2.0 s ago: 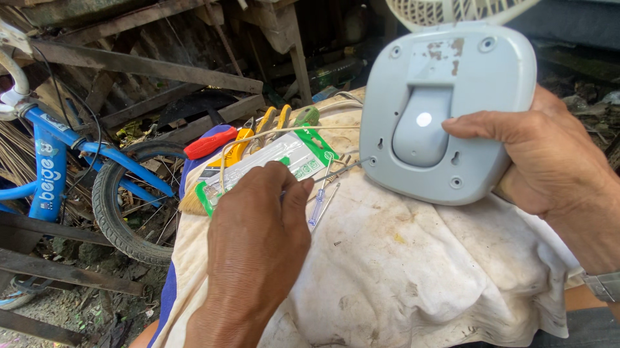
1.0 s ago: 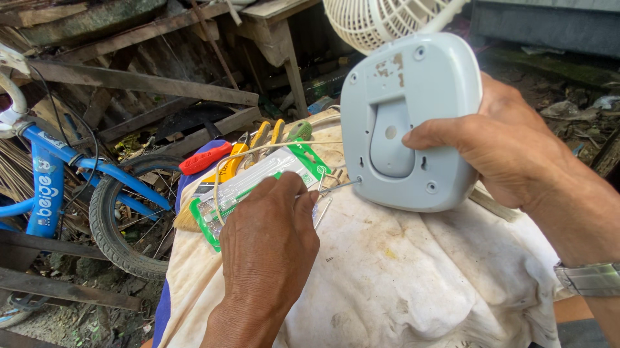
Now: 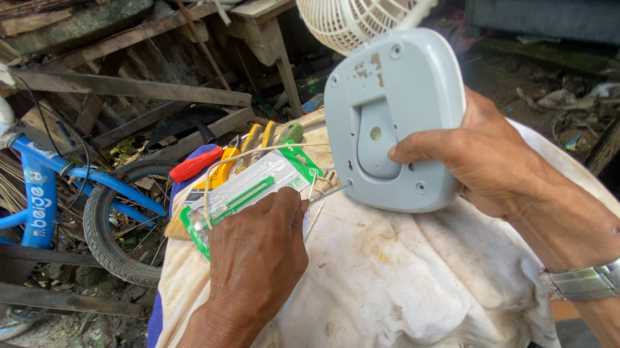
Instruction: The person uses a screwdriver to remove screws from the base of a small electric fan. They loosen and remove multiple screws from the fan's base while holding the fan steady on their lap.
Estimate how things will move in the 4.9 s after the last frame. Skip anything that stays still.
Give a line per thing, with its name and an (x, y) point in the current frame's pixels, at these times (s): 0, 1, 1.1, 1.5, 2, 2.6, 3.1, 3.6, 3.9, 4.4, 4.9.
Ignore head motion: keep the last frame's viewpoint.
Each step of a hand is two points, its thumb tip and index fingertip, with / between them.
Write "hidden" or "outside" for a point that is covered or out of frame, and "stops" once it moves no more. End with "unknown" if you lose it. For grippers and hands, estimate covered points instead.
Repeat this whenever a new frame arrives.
small white electric fan with grey base: (389, 103) (386, 100) (384, 99) (384, 101) (376, 99) (373, 96) (374, 95) (370, 95) (369, 96) (364, 95) (362, 94)
long screwdriver with clear handle: (314, 200) (315, 199) (312, 200) (302, 209) (308, 205) (301, 211) (303, 201) (297, 209) (301, 204) (291, 208) (290, 208)
left hand: (306, 207)/(292, 214) (306, 206)/(296, 221) (304, 200)/(297, 226) (300, 215)/(285, 205) (303, 213)/(285, 213) (306, 218)/(284, 203) (298, 208)/(282, 207) (299, 219)/(280, 205) (295, 211)/(279, 213) (294, 216)/(279, 211) (290, 215)/(272, 209)
right hand: (401, 158)/(397, 99) (401, 154)/(394, 108) (398, 156)/(397, 103) (399, 151)/(391, 98) (393, 152)/(386, 97) (391, 147)/(382, 97) (390, 144)/(385, 94) (385, 146)/(379, 95) (384, 144)/(377, 95) (380, 142)/(373, 97) (378, 141)/(370, 94)

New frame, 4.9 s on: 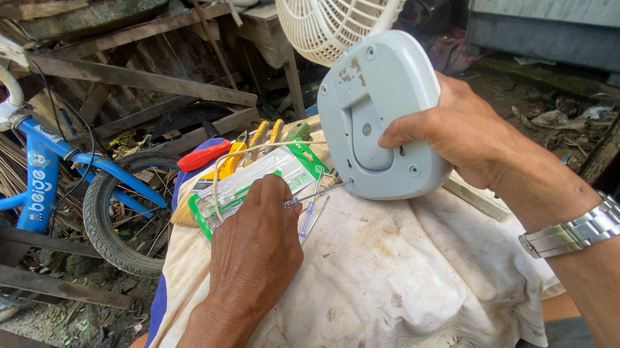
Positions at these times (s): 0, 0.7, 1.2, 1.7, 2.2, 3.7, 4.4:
small white electric fan with grey base: (374, 96) (371, 96) (369, 97) (370, 96) (368, 97) (226, 106) (198, 136)
long screwdriver with clear handle: (297, 201) (303, 199) (301, 203) (295, 205) (305, 201) (266, 228) (272, 230)
left hand: (298, 208)/(280, 201) (293, 197)/(279, 217) (297, 200)/(281, 217) (308, 206)/(286, 205) (297, 205)/(283, 216) (266, 223)/(257, 241) (272, 225)/(263, 237)
right hand: (387, 140)/(381, 96) (384, 142)/(379, 101) (382, 143)/(378, 97) (383, 142)/(378, 97) (381, 142)/(378, 99) (358, 205)/(314, 132) (364, 208)/(312, 150)

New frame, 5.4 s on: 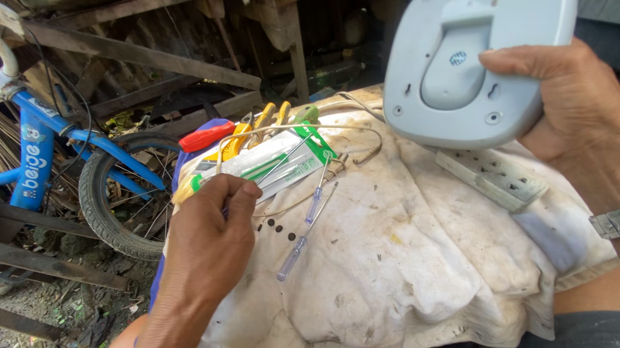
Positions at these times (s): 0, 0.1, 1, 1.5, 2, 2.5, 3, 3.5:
small white electric fan with grey base: (468, 58) (463, 58) (457, 53) (442, 57) (428, 69) (426, 73) (426, 78) (411, 79)
long screwdriver with clear handle: (258, 184) (249, 192) (341, 228) (329, 207) (324, 195) (279, 175) (367, 74) (351, 56)
left hand: (254, 189)/(254, 198) (265, 198)/(260, 203) (340, 235)/(335, 237) (324, 219)/(320, 213) (322, 203)/(319, 200) (292, 178)/(279, 185) (362, 75)/(344, 98) (352, 65)/(329, 71)
right hand: (489, 62)/(490, 30) (490, 60)/(482, 28) (538, 14)/(482, 5) (549, 25)/(466, 11) (531, 44)/(453, 16) (477, 67)/(440, 43) (440, 88)/(441, 38) (413, 96)/(438, 30)

